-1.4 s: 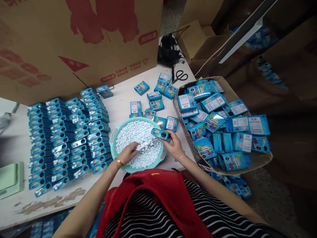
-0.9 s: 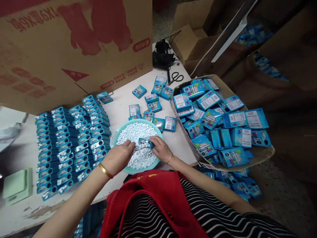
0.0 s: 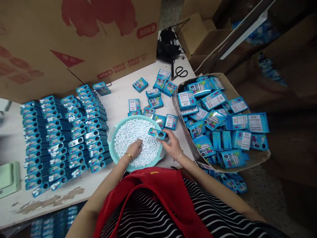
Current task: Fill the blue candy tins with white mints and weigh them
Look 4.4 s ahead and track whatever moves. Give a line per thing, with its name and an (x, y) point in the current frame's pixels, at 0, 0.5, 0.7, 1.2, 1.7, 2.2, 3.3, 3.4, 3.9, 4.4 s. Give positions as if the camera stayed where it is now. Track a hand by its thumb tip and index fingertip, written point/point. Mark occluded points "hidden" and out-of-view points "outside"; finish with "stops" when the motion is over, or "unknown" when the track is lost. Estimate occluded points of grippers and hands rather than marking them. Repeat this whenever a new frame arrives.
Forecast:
metal scoop: (141, 141) (136, 147) (141, 145) (128, 139) (144, 142) (141, 145) (107, 89) (103, 87) (120, 118) (135, 148)
blue candy tin: (158, 134) (150, 139) (146, 142) (152, 138) (159, 132) (147, 142) (104, 92) stops
blue candy tin: (134, 105) (134, 105) (134, 105) (134, 105) (134, 105) (134, 105) (134, 105) (129, 105) (138, 100) (168, 139)
left hand: (141, 146)/(143, 145) (132, 152)/(134, 147) (132, 151)/(133, 149) (122, 144)/(123, 143) (141, 147)/(143, 143) (134, 152)/(134, 150) (103, 94)/(102, 91) (100, 92)/(99, 90) (112, 122)/(115, 121) (135, 151)/(137, 150)
right hand: (160, 139)/(161, 132) (157, 144)/(153, 137) (155, 146)/(148, 139) (159, 143)/(155, 135) (161, 138)/(163, 130) (155, 147)/(149, 139) (127, 103)/(136, 93) (123, 106)/(133, 93) (131, 105)/(139, 86) (169, 133)/(164, 131)

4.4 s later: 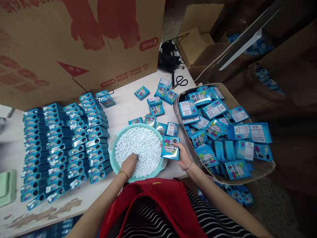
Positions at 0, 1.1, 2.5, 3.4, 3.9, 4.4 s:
metal scoop: (137, 157) (146, 157) (144, 154) (141, 147) (140, 152) (149, 154)
blue candy tin: (170, 148) (150, 152) (151, 149) (159, 142) (160, 143) (151, 151)
left hand: (137, 160)/(139, 158) (136, 160)/(136, 160) (136, 159)/(137, 157) (141, 151)/(143, 148) (137, 157)/(137, 152) (140, 160)/(142, 161)
right hand: (172, 142)/(167, 140) (157, 157)/(150, 149) (160, 154)/(153, 146) (163, 147)/(162, 140) (164, 148)/(162, 140) (159, 155)/(152, 148)

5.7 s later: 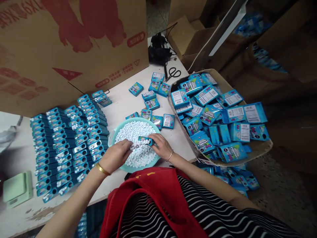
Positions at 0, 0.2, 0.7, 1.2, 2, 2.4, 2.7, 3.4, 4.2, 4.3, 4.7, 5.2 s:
metal scoop: (137, 145) (142, 145) (140, 135) (106, 101) (128, 156) (141, 146) (135, 147) (134, 142) (127, 141) (127, 143) (138, 139) (134, 146)
blue candy tin: (145, 141) (143, 143) (137, 137) (103, 105) stops
blue candy tin: (132, 116) (132, 116) (132, 116) (128, 120) (154, 125) (160, 131) (160, 135) (150, 139) (148, 144) (152, 141) (156, 135) (146, 142)
left hand: (132, 150)/(133, 147) (131, 150)/(133, 149) (134, 142)/(135, 132) (104, 106)/(103, 103) (122, 160)/(125, 160) (142, 150)/(145, 147) (133, 152)/(134, 148) (123, 149)/(126, 149) (124, 146)/(125, 143) (122, 147)/(125, 145) (138, 145)/(140, 141) (129, 152)/(132, 148)
right hand: (154, 145)/(147, 138) (152, 146)/(144, 140) (138, 141)/(136, 132) (126, 123)/(126, 115) (157, 121)/(155, 120) (164, 133)/(165, 128) (164, 134)/(162, 132) (155, 137)/(152, 137) (153, 148)/(151, 140) (156, 147)/(155, 138) (159, 142)/(160, 135) (153, 146)/(148, 139)

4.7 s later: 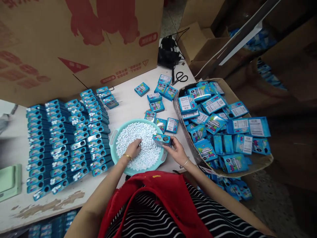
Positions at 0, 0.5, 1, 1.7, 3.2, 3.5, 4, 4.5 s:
metal scoop: (140, 141) (140, 149) (141, 144) (143, 146) (144, 147) (140, 150) (145, 153) (140, 127)
blue candy tin: (162, 139) (152, 146) (154, 146) (161, 137) (161, 137) (155, 143) (151, 150) (142, 128)
left hand: (140, 147)/(143, 142) (134, 154)/(137, 150) (131, 150)/(133, 149) (140, 151)/(141, 146) (142, 152)/(144, 149) (136, 154)/(138, 151) (133, 157)/(141, 153) (135, 133)/(134, 130)
right hand: (164, 146)/(166, 139) (158, 149)/(154, 143) (158, 150)/(154, 143) (163, 142)/(165, 136) (164, 143)/(165, 136) (162, 147)/(158, 140) (157, 152)/(153, 146) (146, 132)/(148, 121)

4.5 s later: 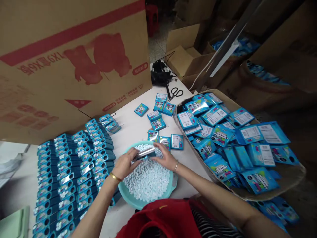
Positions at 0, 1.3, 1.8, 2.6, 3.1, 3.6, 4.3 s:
metal scoop: (146, 153) (150, 163) (147, 176) (139, 164) (152, 175) (152, 181) (149, 173)
blue candy tin: (147, 155) (117, 130) stops
blue candy tin: (153, 136) (176, 159) (163, 168) (164, 165) (167, 161) (157, 172) (164, 162)
left hand: (141, 160)/(140, 156) (150, 169)/(153, 164) (142, 185)/(144, 178) (134, 171)/(138, 169) (149, 182)/(150, 175) (145, 187)/(147, 185) (149, 180)/(151, 176)
right hand: (152, 156)/(152, 144) (176, 157)/(177, 148) (167, 172)/(163, 163) (167, 169)/(165, 161) (167, 165)/(168, 157) (166, 175)/(157, 168) (167, 165)/(166, 158)

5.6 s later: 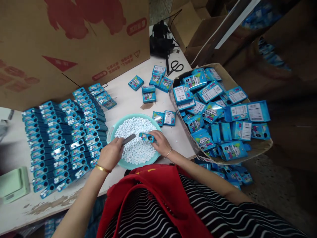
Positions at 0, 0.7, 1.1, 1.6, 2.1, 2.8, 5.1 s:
metal scoop: (128, 139) (143, 142) (139, 142) (143, 142) (138, 130) (104, 99) (130, 139)
blue candy tin: (147, 138) (152, 129) (146, 138) (146, 141) (137, 133) (110, 101) (122, 104)
blue candy tin: (149, 89) (149, 89) (149, 89) (149, 89) (149, 89) (142, 92) (141, 146)
left hand: (123, 146)/(124, 143) (142, 147)/(143, 142) (133, 149)/(136, 145) (131, 149)/(139, 142) (133, 137)/(134, 132) (106, 104)/(106, 103) (139, 149)/(131, 140)
right hand: (153, 141)/(147, 134) (154, 134)/(156, 126) (154, 141)/(147, 134) (152, 144)/(145, 137) (140, 139)/(138, 130) (138, 97)/(141, 89) (177, 136)/(176, 132)

